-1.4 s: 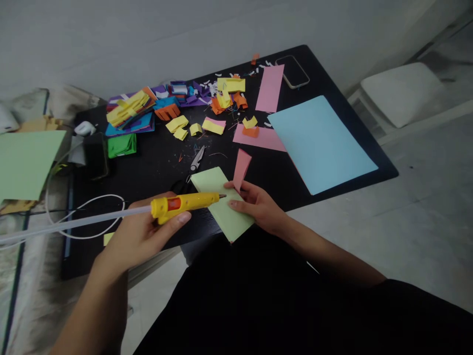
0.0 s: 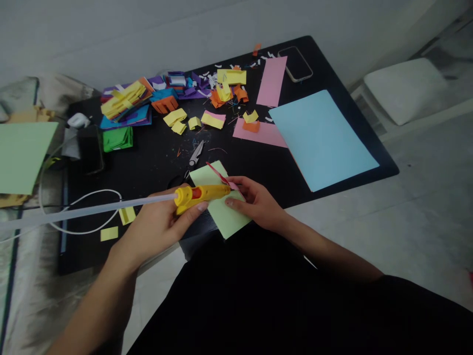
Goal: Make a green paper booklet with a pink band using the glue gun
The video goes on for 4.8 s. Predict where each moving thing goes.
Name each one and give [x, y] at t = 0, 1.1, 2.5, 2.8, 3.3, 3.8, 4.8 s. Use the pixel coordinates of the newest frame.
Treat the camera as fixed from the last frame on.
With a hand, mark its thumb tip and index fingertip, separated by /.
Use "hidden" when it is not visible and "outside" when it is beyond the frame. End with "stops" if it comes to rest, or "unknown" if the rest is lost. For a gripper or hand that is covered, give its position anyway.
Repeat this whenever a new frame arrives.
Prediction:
yellow hot glue gun: [198, 195] [163, 193] [155, 179] stops
green paper booklet: [221, 202] [235, 184] [228, 191] [226, 192] [224, 197] [223, 201] [201, 216]
pink paper strip band: [222, 177] [230, 178] [216, 194] [218, 196] [220, 201] [216, 208] [232, 212]
left hand: [203, 205]/[196, 211] [171, 203]/[164, 204] [205, 196]/[204, 197] [207, 201]/[208, 193] [206, 207]/[204, 214] [204, 211]/[201, 219] [209, 218]/[209, 209]
right hand: [224, 202]/[222, 183] [237, 190]/[237, 171] [232, 198]/[231, 176] [231, 201]/[232, 174] [227, 208]/[228, 193] [226, 202]/[226, 204] [231, 218]/[230, 211]

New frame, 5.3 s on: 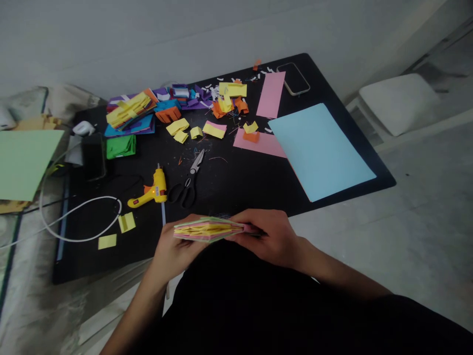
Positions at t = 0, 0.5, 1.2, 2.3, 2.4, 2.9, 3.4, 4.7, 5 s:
green paper booklet: [208, 231] [226, 217] [230, 233] [246, 192] [246, 191] [249, 185] [249, 180] [259, 184] [266, 185]
pink paper strip band: [245, 229] [224, 229] [229, 237] [228, 192] [229, 188] [233, 168] [233, 166] [228, 180] [223, 190]
black-handled scissors: [194, 172] [194, 172] [194, 172] [194, 172] [194, 172] [193, 171] [194, 174] [216, 216] [217, 222]
left hand: [215, 234]/[217, 227] [225, 238]/[223, 233] [229, 247]/[222, 249] [191, 195]/[194, 202] [187, 191]/[191, 194] [191, 189]/[185, 186] [191, 197]/[185, 199] [208, 233]/[202, 236] [208, 237]/[206, 238]
right hand: [228, 237]/[226, 227] [234, 220]/[232, 223] [233, 226]/[227, 232] [243, 192]/[241, 187] [244, 191]/[241, 185] [250, 180]/[246, 179] [254, 177]/[247, 173] [244, 191]/[246, 180] [242, 197]/[246, 186]

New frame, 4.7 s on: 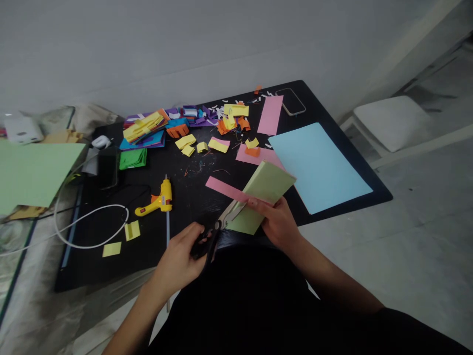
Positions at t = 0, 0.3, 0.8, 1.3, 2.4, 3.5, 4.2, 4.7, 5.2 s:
yellow hot glue gun: [164, 196] [164, 196] [164, 196] [164, 196] [165, 197] [172, 221] [168, 221] [165, 221] [167, 195]
green paper booklet: [259, 195] [266, 197] [266, 200] [261, 197] [252, 205] [234, 207] [233, 209] [235, 208] [236, 206]
pink paper strip band: [231, 191] [227, 200] [224, 206] [246, 205] [252, 200] [232, 203] [230, 206] [231, 206] [235, 207]
black-handled scissors: [219, 225] [220, 230] [219, 230] [221, 226] [204, 191] stops
left hand: [210, 242]/[205, 245] [211, 246]/[208, 247] [211, 245]/[206, 249] [215, 244]/[207, 253] [155, 213]/[154, 195] [176, 228]/[182, 226] unknown
right hand: [246, 201]/[248, 192] [244, 207]/[248, 197] [242, 213]/[247, 199] [241, 206]/[245, 195] [246, 196]/[249, 199] [226, 201]/[228, 194] [221, 205]/[229, 193] [225, 203]/[233, 192] [225, 209]/[233, 191]

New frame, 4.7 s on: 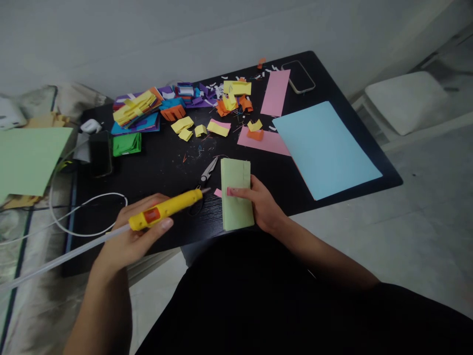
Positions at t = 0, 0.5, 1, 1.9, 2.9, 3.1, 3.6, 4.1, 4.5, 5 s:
yellow hot glue gun: [164, 209] [165, 183] stops
green paper booklet: [237, 194] [239, 193] [232, 199] [241, 199] [253, 185] stops
pink paper strip band: [233, 192] [237, 194] [236, 205] [238, 201] [248, 184] stops
black-handled scissors: [205, 176] [205, 176] [205, 176] [205, 176] [205, 196] [217, 212] stops
left hand: [171, 215]/[172, 214] [159, 197]/[158, 183] [222, 206]/[219, 202] [201, 193]/[205, 192] [202, 227]/[193, 217] [212, 237]/[199, 224] [207, 231]/[199, 224] [207, 231]/[199, 223] [205, 230]/[199, 226] [204, 231]/[198, 229]
right hand: [227, 190]/[235, 179] [227, 196]/[235, 177] [219, 208]/[227, 186] [235, 199]/[235, 188] [247, 186]/[249, 178] [247, 186]/[247, 180] [247, 188]/[248, 182] [247, 189]/[247, 182] [247, 189]/[250, 179] [246, 189]/[248, 175]

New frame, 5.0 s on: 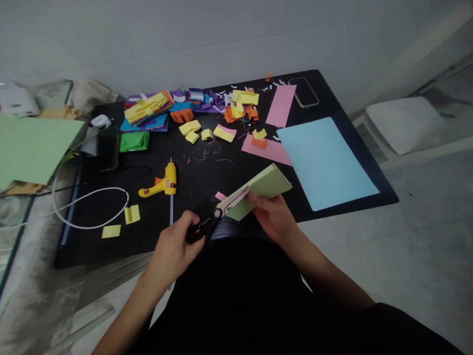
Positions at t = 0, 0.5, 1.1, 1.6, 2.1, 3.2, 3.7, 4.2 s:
green paper booklet: [258, 191] [254, 190] [248, 194] [235, 199] [237, 206] [226, 246] [229, 247] [234, 225]
pink paper strip band: [249, 192] [248, 187] [242, 192] [231, 206] [233, 219] [246, 224] [244, 216] [243, 209]
black-handled scissors: [217, 212] [205, 191] [210, 174] stops
left hand: [203, 232]/[197, 230] [203, 213]/[191, 215] [201, 188]/[198, 187] [222, 201]/[219, 201] [224, 217]/[222, 210] [225, 239]/[229, 231] [223, 239]/[228, 231] [217, 225]/[233, 225]
right hand: [248, 194]/[250, 180] [246, 187]/[249, 180] [244, 193]/[243, 184] [234, 210]/[237, 193] [237, 216]/[242, 204] [240, 236]/[239, 221] [243, 234]/[237, 226] [239, 206]/[234, 209]

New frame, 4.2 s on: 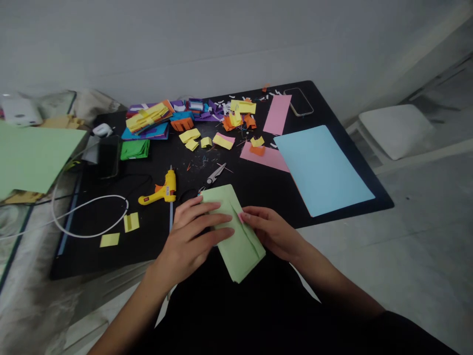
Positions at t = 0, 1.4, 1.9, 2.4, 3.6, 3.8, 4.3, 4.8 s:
yellow hot glue gun: [169, 187] [169, 186] [175, 196] [188, 214] [189, 213] [180, 208] [207, 222] [209, 222]
green paper booklet: [234, 233] [244, 218] [240, 215] [235, 230] [236, 230] [234, 226] [239, 230] [239, 231]
pink paper strip band: [242, 216] [235, 221] [232, 219] hidden hidden hidden hidden hidden
left hand: [217, 232]/[233, 233] [161, 198]/[160, 186] unknown
right hand: [239, 214]/[234, 216] [246, 209]/[240, 200] [244, 207]/[240, 199] [235, 220]/[231, 215] stops

